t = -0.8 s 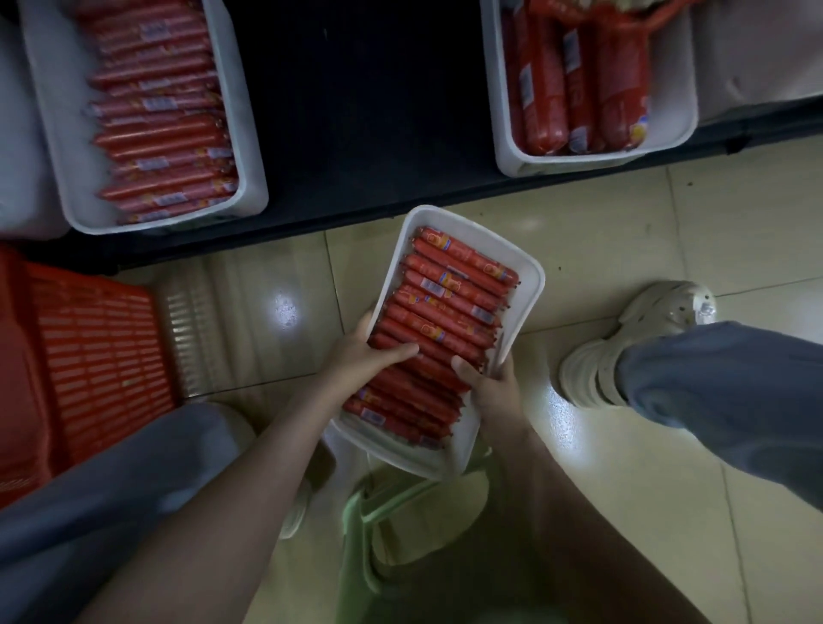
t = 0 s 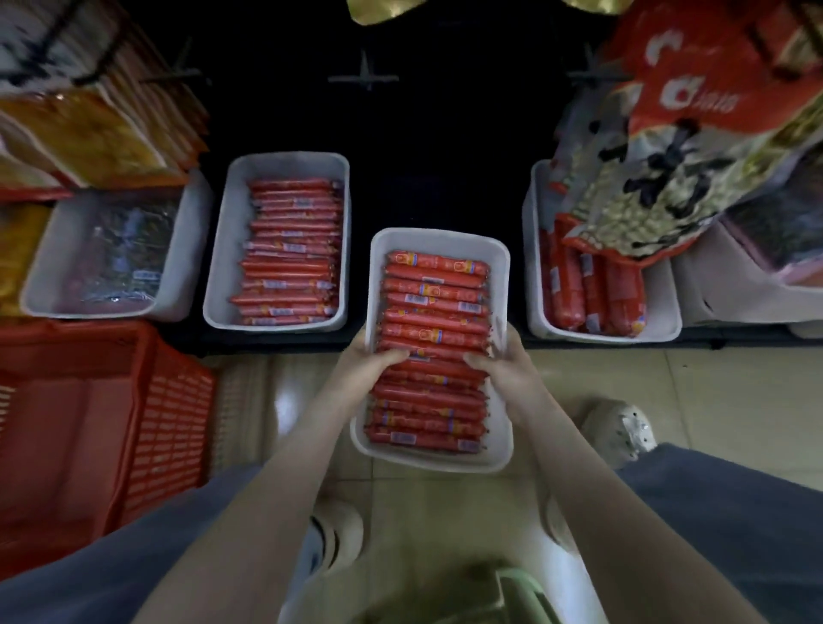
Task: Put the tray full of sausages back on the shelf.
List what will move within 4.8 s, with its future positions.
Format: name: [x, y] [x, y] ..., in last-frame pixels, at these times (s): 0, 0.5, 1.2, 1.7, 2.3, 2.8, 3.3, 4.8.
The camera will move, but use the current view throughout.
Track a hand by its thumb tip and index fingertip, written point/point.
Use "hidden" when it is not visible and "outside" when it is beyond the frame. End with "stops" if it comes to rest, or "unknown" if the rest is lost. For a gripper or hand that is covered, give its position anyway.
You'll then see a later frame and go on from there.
white tray of red sausages with yellow labels: [432, 350] [436, 295] [426, 250] [421, 239] [412, 240] [409, 238] [411, 237] [400, 240]
white tray of thick red sausages: [598, 264] [598, 264] [598, 264] [598, 264] [598, 264] [601, 262] [561, 252] [529, 244]
left hand: [412, 353]/[405, 326] [402, 294]/[374, 274] [402, 323]/[418, 276] [357, 270]/[309, 246] [350, 279]/[327, 248] [481, 313]/[476, 268] [480, 315]/[469, 271] [272, 297]/[267, 258]
right hand: [458, 356]/[475, 319] [441, 311]/[496, 246] [463, 328]/[464, 268] [458, 261]/[496, 230] [463, 261]/[478, 231] [530, 296]/[532, 285] [496, 289]/[494, 270] [330, 278]/[349, 246]

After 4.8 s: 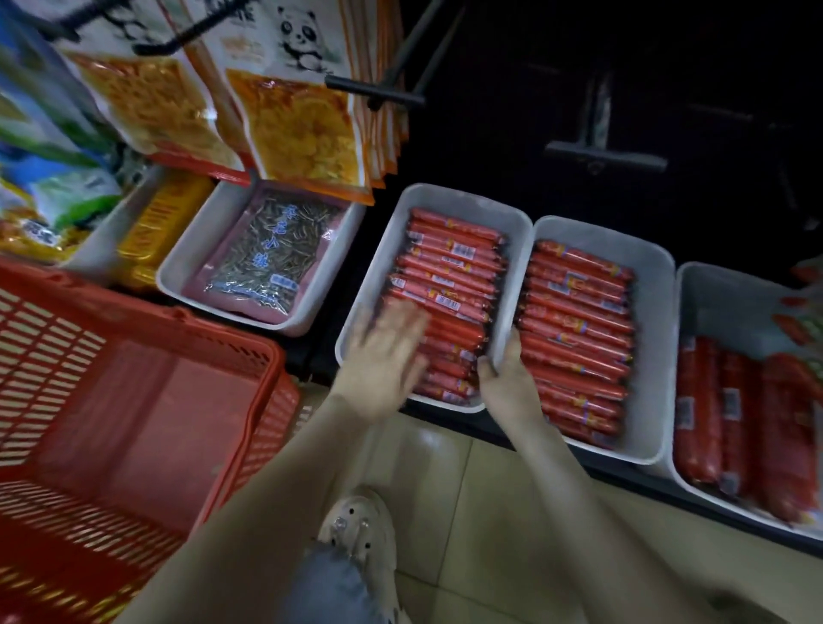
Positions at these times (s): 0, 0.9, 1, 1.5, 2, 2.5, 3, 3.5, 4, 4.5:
white tray of red sausages with yellow labels: [585, 338] [587, 320] [586, 325] [573, 322] [563, 320] [576, 322] stops
white tray of thin pinkish-red sausages: [437, 296] [418, 274] [414, 277] [415, 272] [402, 271] stops
white tray of thick red sausages: [752, 401] [752, 401] [752, 401] [752, 401] [759, 397] [748, 390] [750, 398] [750, 398] [744, 397] [735, 391]
left hand: [416, 355]/[424, 309] [443, 382]/[470, 353] [432, 376]/[464, 352] [495, 413]/[515, 339] [552, 445]/[542, 426] [587, 440]/[592, 392] [776, 543]/outside [785, 503]/outside [774, 483]/[793, 486] [753, 483]/[782, 484]
right hand: [483, 352]/[511, 319] [530, 407]/[501, 366] [539, 412]/[504, 370] [499, 404]/[477, 363] [656, 431]/[654, 409] [655, 420]/[650, 392] outside outside outside outside

